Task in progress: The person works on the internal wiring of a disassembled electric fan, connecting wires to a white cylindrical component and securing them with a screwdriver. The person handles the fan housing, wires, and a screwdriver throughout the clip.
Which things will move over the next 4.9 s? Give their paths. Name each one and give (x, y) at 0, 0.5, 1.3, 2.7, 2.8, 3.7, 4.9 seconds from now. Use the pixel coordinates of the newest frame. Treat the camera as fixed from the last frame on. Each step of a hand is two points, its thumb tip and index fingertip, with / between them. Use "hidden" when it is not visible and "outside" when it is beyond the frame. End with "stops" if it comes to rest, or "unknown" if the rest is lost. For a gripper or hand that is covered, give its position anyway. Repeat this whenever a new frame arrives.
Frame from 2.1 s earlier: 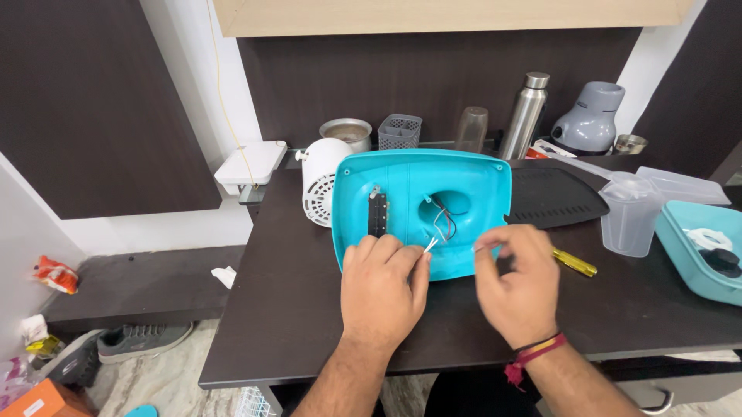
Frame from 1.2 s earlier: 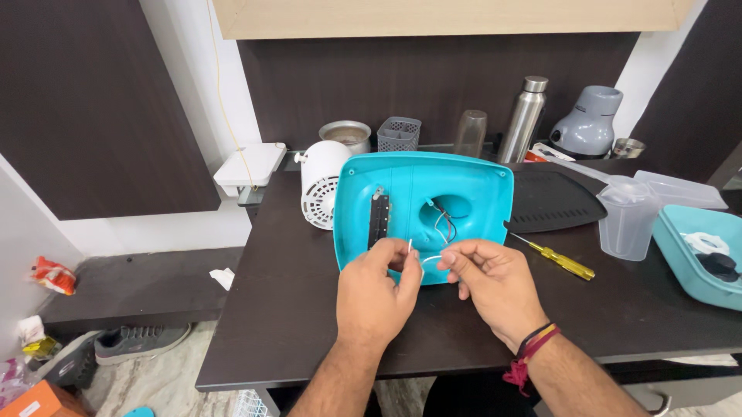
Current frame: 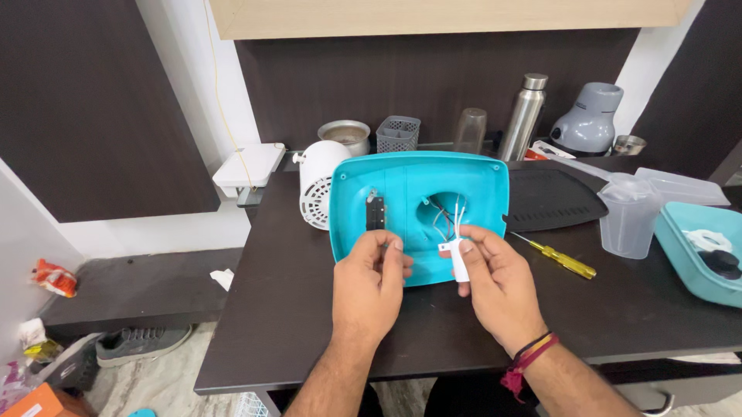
white cylindrical capacitor with wires: (459, 262) (442, 263) (408, 261) (402, 257) stops
left hand: (398, 242)/(399, 245) (432, 263)/(425, 243) (417, 257)/(409, 243) (412, 254)/(404, 240) stops
right hand: (464, 247)/(454, 235) (444, 265)/(450, 226) (435, 267)/(470, 219) (466, 244)/(489, 215) (465, 245)/(486, 216) (455, 244)/(464, 237) (461, 237)/(468, 238)

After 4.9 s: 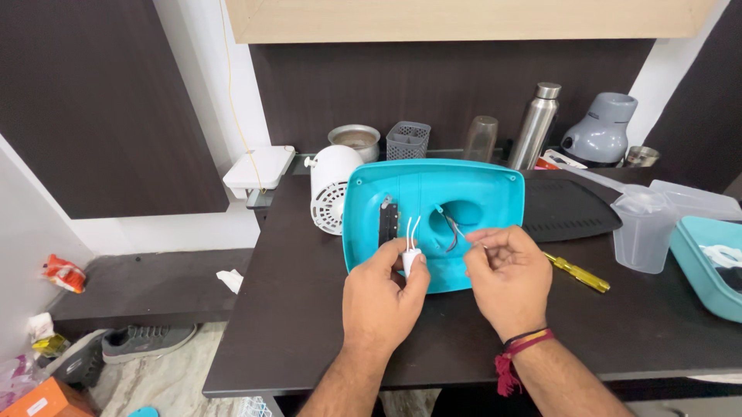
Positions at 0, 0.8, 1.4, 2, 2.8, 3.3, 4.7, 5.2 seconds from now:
white cylindrical capacitor with wires: (410, 262) (411, 256) (438, 228) (439, 229) (428, 238) (422, 235) (428, 242) (431, 257)
left hand: (421, 259)/(412, 245) (422, 255)/(415, 237) (456, 241)/(436, 201) (453, 234)/(427, 204) (442, 236)/(412, 214) (438, 232)/(407, 209) (440, 236)/(430, 212) (447, 241)/(441, 242)
right hand: (472, 246)/(479, 246) (472, 250)/(478, 240) (477, 249)/(500, 223) (483, 247)/(511, 214) (456, 261)/(462, 226) (457, 251)/(454, 239) (477, 239)/(493, 206) (473, 245)/(491, 220)

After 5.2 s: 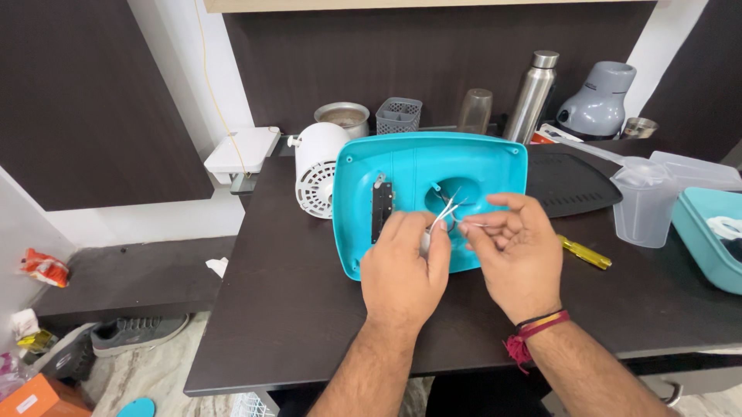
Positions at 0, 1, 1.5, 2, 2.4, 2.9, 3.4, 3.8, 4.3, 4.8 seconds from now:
white cylindrical capacitor with wires: (425, 241) (429, 216) (430, 203) (442, 206) (398, 213) (313, 245) (307, 243) (316, 252) (339, 256) (335, 254)
black switch block with white buttons: (381, 210) (381, 210) (381, 210) (381, 210) (381, 210) (381, 210) (381, 210) (381, 210) (375, 219) (421, 241)
left hand: (442, 224)/(435, 225) (449, 230)/(442, 181) (455, 215)/(431, 184) (446, 210)/(439, 178) (378, 207)/(385, 196) (291, 220)/(304, 216) (314, 214)/(313, 217) (361, 227)/(342, 212) (367, 242)/(349, 255) (361, 238)/(345, 253)
right hand: (469, 228)/(488, 201) (457, 238)/(481, 191) (454, 234)/(454, 206) (465, 233)/(467, 210) (495, 222)/(504, 215) (491, 223)/(495, 218) (484, 224)/(487, 220) (380, 230)/(412, 200) (384, 226)/(414, 226) (424, 244)/(431, 239)

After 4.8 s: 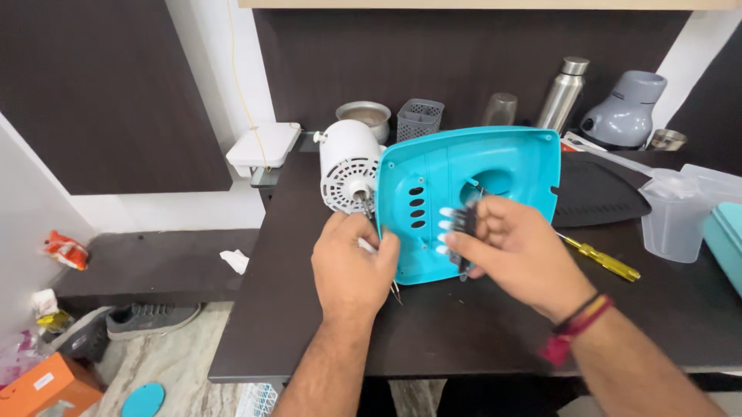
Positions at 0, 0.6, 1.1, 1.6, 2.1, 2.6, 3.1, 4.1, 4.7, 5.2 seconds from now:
white cylindrical capacitor with wires: (366, 246) (358, 244) (470, 247) (538, 250) (593, 252) (614, 254) (614, 254) hidden hidden hidden
teal fan base with white motor: (465, 204) (475, 202) (475, 202) (475, 202) (475, 202) (475, 202) (476, 204) (435, 187) (457, 206) (463, 203)
black switch block with white buttons: (461, 234) (591, 250) (614, 252) (613, 239) (639, 244) stops
left hand: (388, 233)/(372, 246) (369, 214)/(362, 233) (498, 262)/(482, 229) (573, 281)/(590, 251) (575, 276)/(587, 248) (497, 264)/(514, 253) (412, 223)/(386, 192) (397, 222)/(369, 195) (405, 233)/(377, 211) (411, 233)/(357, 173)
right hand: (452, 241)/(458, 236) (593, 254)/(587, 226) (606, 268)/(622, 256) (602, 259)/(621, 247) (635, 252)/(655, 229) (643, 250)/(646, 248) (492, 249)/(515, 209) (497, 211)/(499, 212) (517, 214)/(525, 212) (525, 237)/(532, 226)

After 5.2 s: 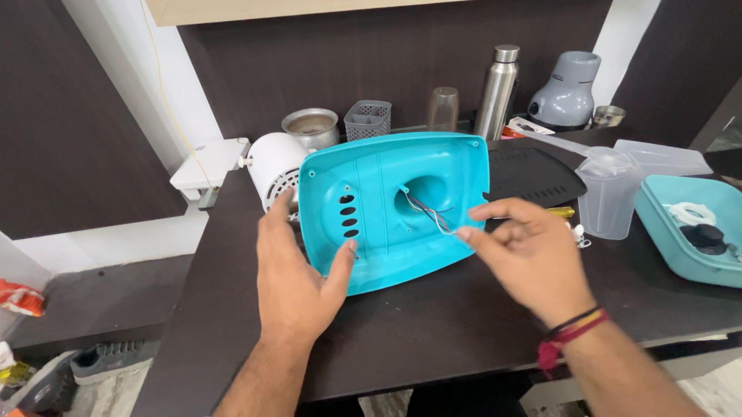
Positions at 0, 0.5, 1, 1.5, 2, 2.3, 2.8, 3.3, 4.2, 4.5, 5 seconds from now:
white cylindrical capacitor with wires: hidden (513, 247) (533, 247) (477, 245) (462, 228) (482, 229) (498, 233) (493, 233) (442, 245) (426, 240) (411, 239)
left hand: (348, 248)/(284, 194) (341, 241)/(303, 188) (443, 267)/(449, 227) (490, 261)/(489, 239) (469, 229)/(460, 227) (485, 231)/(474, 227) (498, 237)/(481, 231) (489, 239)/(479, 233) (449, 247)/(435, 232) (436, 238)/(426, 231) (426, 245)/(411, 234)
right hand: (466, 236)/(473, 224) (548, 261)/(559, 252) (561, 239)/(571, 237) (521, 231)/(515, 235) (675, 211)/(670, 215) (654, 231)/(648, 230) (677, 212)/(673, 210) (651, 222)/(639, 219) (661, 216)/(648, 211) (569, 211)/(563, 201) (471, 230)/(465, 220)

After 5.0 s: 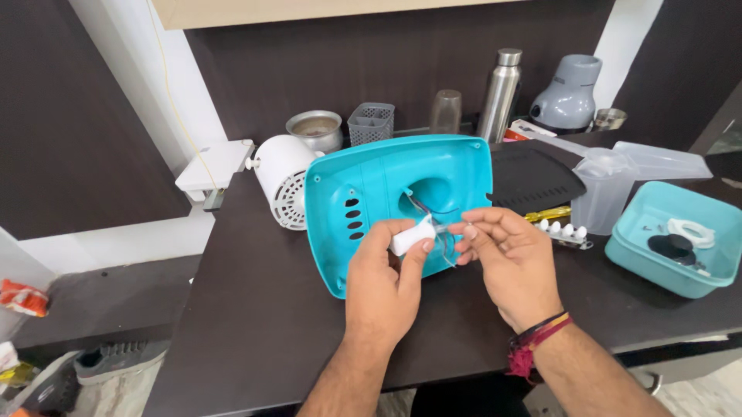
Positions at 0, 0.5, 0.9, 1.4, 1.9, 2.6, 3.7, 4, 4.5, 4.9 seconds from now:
white cylindrical capacitor with wires: (413, 237) (396, 209) (390, 215) (390, 213) (388, 212) (388, 211) (388, 205) (393, 208) (407, 222) (401, 219)
small metal screw: hidden hidden (444, 234) (441, 236) (427, 206) (404, 195) hidden hidden hidden hidden
left hand: (426, 244)/(411, 234) (408, 209)/(399, 213) (398, 208)/(395, 211) (400, 207)/(396, 212) (397, 206)/(396, 210) (397, 205)/(393, 209) (364, 219)/(359, 220) (334, 209)/(316, 187) (343, 220)/(346, 208) (341, 226)/(344, 213)
right hand: (470, 229)/(464, 219) (449, 241)/(444, 233) (449, 242)/(444, 235) (447, 246)/(442, 237) (429, 198)/(426, 189) (412, 198)/(408, 197) (407, 192)/(398, 192) (409, 193)/(397, 192) (423, 205)/(414, 196) (424, 202)/(418, 201)

